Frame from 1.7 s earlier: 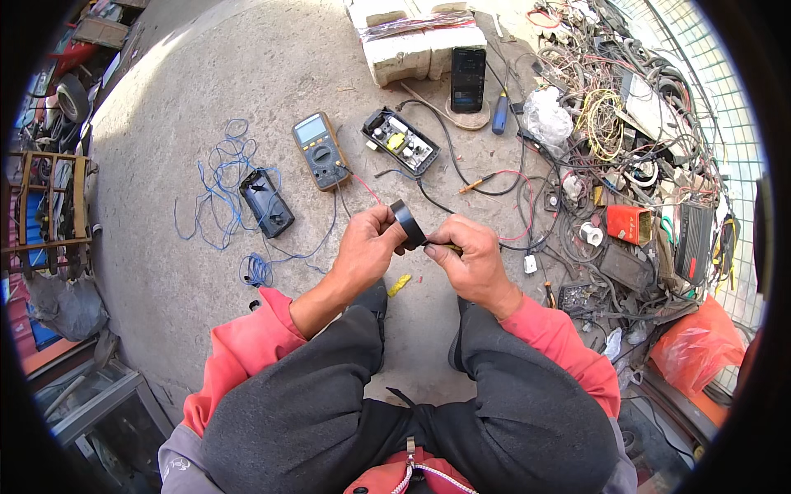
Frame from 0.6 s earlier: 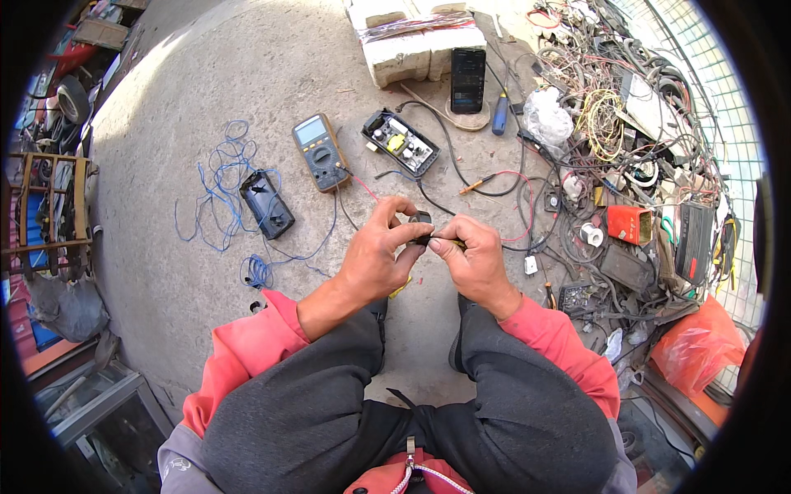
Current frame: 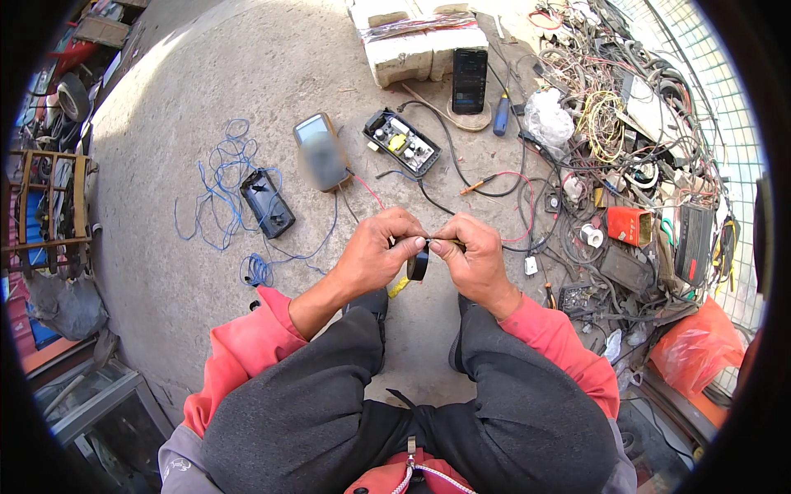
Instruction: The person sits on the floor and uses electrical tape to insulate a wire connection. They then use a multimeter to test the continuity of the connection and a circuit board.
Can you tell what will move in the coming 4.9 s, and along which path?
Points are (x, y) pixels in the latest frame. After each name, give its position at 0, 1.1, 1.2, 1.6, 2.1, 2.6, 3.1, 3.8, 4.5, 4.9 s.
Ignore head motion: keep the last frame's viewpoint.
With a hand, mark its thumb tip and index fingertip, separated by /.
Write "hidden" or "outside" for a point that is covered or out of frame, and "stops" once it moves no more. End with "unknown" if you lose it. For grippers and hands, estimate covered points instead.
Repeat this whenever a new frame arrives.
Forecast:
black electrical tape roll: (418, 263) (428, 263) (428, 263) (427, 263) (414, 242) (407, 224) (407, 214) (416, 216) (417, 217) (421, 235)
left hand: (422, 244)/(424, 239) (418, 256)/(422, 236) (418, 259)/(425, 238) (420, 261)/(428, 242) (409, 235)/(415, 224) (410, 224)/(413, 220) (409, 218)/(416, 223) (405, 219)/(402, 203) (421, 240)/(424, 230) (422, 246)/(425, 234)

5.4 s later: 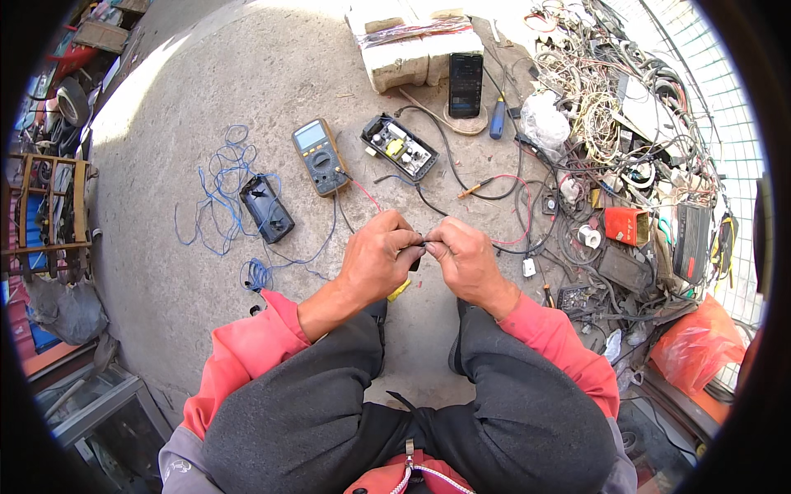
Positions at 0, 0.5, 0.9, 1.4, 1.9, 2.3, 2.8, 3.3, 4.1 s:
black electrical tape roll: (414, 261) (408, 255) (413, 250) (424, 247) (432, 251) (432, 249) (428, 241) (429, 239) (425, 248)
black test probe with yellow spliced lead: (428, 241) (432, 230) (435, 220) (432, 213) (432, 208) (432, 210) (432, 205) (431, 207) (425, 200)
left hand: (418, 251)/(417, 243) (412, 240)/(406, 237) (411, 238)/(403, 236) (410, 235)/(403, 234) (415, 236)/(411, 238) (411, 234)/(413, 238) (409, 230)/(407, 236) (416, 233)/(415, 237) (417, 235)/(416, 236)
right hand: (434, 246)/(435, 243) (434, 232)/(439, 223) (409, 262)/(426, 238) (410, 259)/(416, 240) (424, 262)/(421, 240) (422, 256)/(420, 237) (429, 243)/(426, 239) (424, 237)/(421, 239) (421, 235)/(416, 243)

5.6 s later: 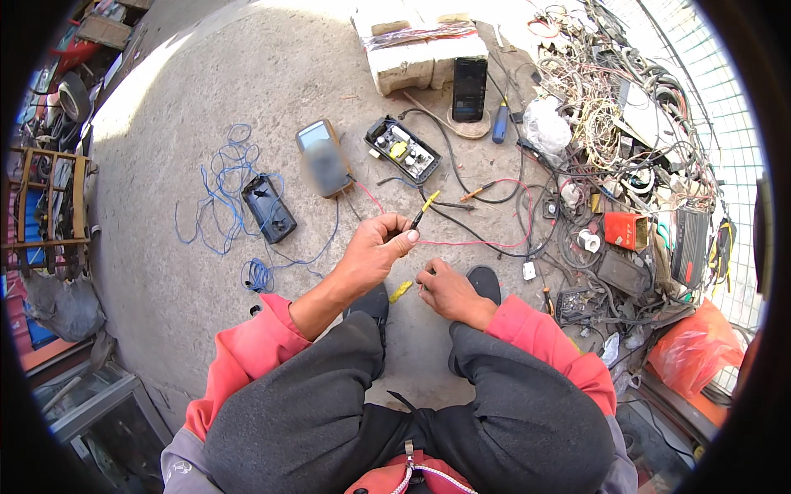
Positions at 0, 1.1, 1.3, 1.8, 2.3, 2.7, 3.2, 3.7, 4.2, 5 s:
black test probe with yellow spliced lead: (429, 201) (439, 207) (446, 212) (451, 210) (451, 211) (454, 209) (458, 204) stops
left hand: (418, 234)/(415, 240) (423, 243)/(416, 250) (423, 253)/(420, 254) (425, 245)/(419, 249) (421, 249)/(413, 240) (425, 241)/(413, 241) (419, 231)/(415, 243) (416, 229)/(410, 245) (419, 240)/(417, 234) (422, 238)/(410, 242)
right hand: (425, 297)/(423, 282) (429, 232)/(425, 238) (424, 231)/(430, 245) (427, 226)/(436, 247) (436, 215)/(442, 243) (437, 219)/(440, 242) (434, 228)/(432, 239) (432, 233)/(429, 239) (437, 226)/(436, 241) (437, 227)/(432, 238)

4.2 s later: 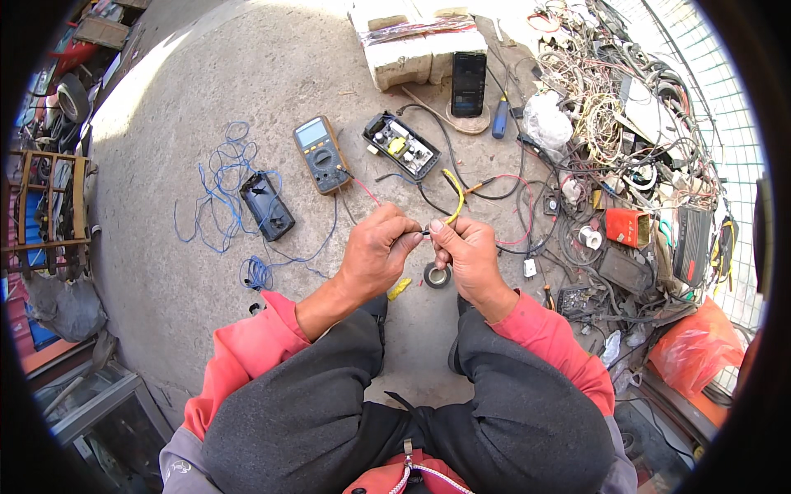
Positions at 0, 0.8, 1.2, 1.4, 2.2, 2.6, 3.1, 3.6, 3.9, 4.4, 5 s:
black test probe with yellow spliced lead: (459, 199) (458, 198) (457, 199) (455, 199) (442, 238) (448, 261) (485, 243) (414, 264) (395, 259) (292, 232) (310, 234)
left hand: (417, 238)/(415, 231) (420, 235)/(408, 239) (416, 234)/(408, 238) (412, 232)/(407, 237) (412, 284)/(406, 280) (405, 300)/(406, 293) (409, 290)/(413, 281) (413, 249)/(421, 237) (388, 230)/(398, 223) (283, 194)/(308, 192) (304, 202)/(322, 201)
right hand: (435, 223)/(434, 238) (434, 224)/(431, 235) (434, 223)/(431, 236) (443, 216)/(431, 230) (434, 250)/(425, 254) (465, 225)/(458, 229) (495, 215)/(485, 222) (408, 293)/(407, 294) (407, 300)/(405, 287) (497, 234)/(492, 243) (497, 250)/(500, 243)

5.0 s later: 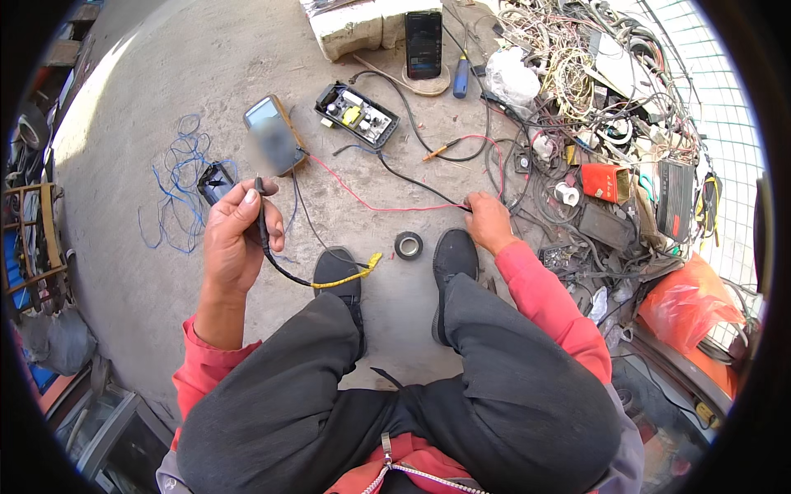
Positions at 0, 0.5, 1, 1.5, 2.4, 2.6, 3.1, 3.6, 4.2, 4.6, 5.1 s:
black test probe with yellow spliced lead: (263, 222) (270, 225) (284, 231) (272, 228) (349, 243) (351, 241) (358, 236) (430, 209) (414, 210) (411, 209) (391, 215)
orange test probe with red lead: (440, 151) (440, 151) (440, 163) (462, 113) (361, 209) (362, 214) (363, 233) (414, 208) (400, 210) (404, 210) (396, 213)
left hand: (251, 189)/(272, 185) (263, 190)/(282, 188) (275, 197)/(295, 195) (262, 195)/(281, 192) (344, 238)/(357, 233) (353, 241)/(363, 236) (355, 214)/(361, 207) (295, 191)/(288, 166) (310, 181)/(304, 153) (308, 184)/(305, 152) (355, 193)/(366, 192)
right hand: (469, 214)/(471, 206) (487, 180)/(488, 173) (448, 159)/(444, 153) (467, 117)/(465, 120) (369, 214)/(359, 218) (370, 219)/(361, 227) (369, 229)/(359, 237) (430, 191)/(426, 200) (411, 201)/(410, 211) (407, 206)/(406, 216) (397, 211)/(385, 222)

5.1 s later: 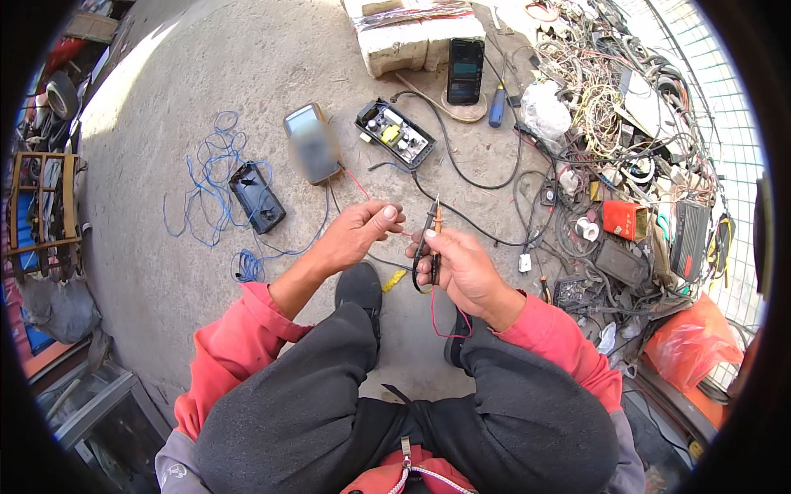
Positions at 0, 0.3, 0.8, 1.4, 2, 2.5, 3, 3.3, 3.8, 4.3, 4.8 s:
black test probe with yellow spliced lead: (425, 235) (411, 239) (377, 238) (352, 240) (349, 239) (350, 234) (351, 234) (345, 235) stops
orange test probe with red lead: (436, 235) (422, 244) (388, 240) (362, 238) (359, 235) (360, 231) (360, 231) (354, 232) (347, 231) stops
charger circuit board: (394, 133) (394, 133) (394, 133) (394, 133) (393, 131) (385, 115) (396, 138) (387, 134) (390, 131) (393, 120) (400, 138)
left hand: (392, 210)/(401, 210) (419, 247)/(426, 251) (392, 241)/(406, 241) (363, 237)/(374, 242) (359, 237)/(371, 243) (361, 233)/(371, 238) (360, 234)/(370, 237) (355, 236)/(365, 238) (347, 235)/(358, 239) stops
right hand: (432, 232)/(418, 241) (425, 239)/(405, 255) (403, 257)/(390, 271) (415, 190)/(426, 180) (419, 157)/(425, 162) (412, 137)/(414, 152) (427, 177)/(443, 177) (404, 155)/(418, 140) (394, 150)/(414, 136) (401, 126)/(419, 134) (422, 130)/(407, 137)

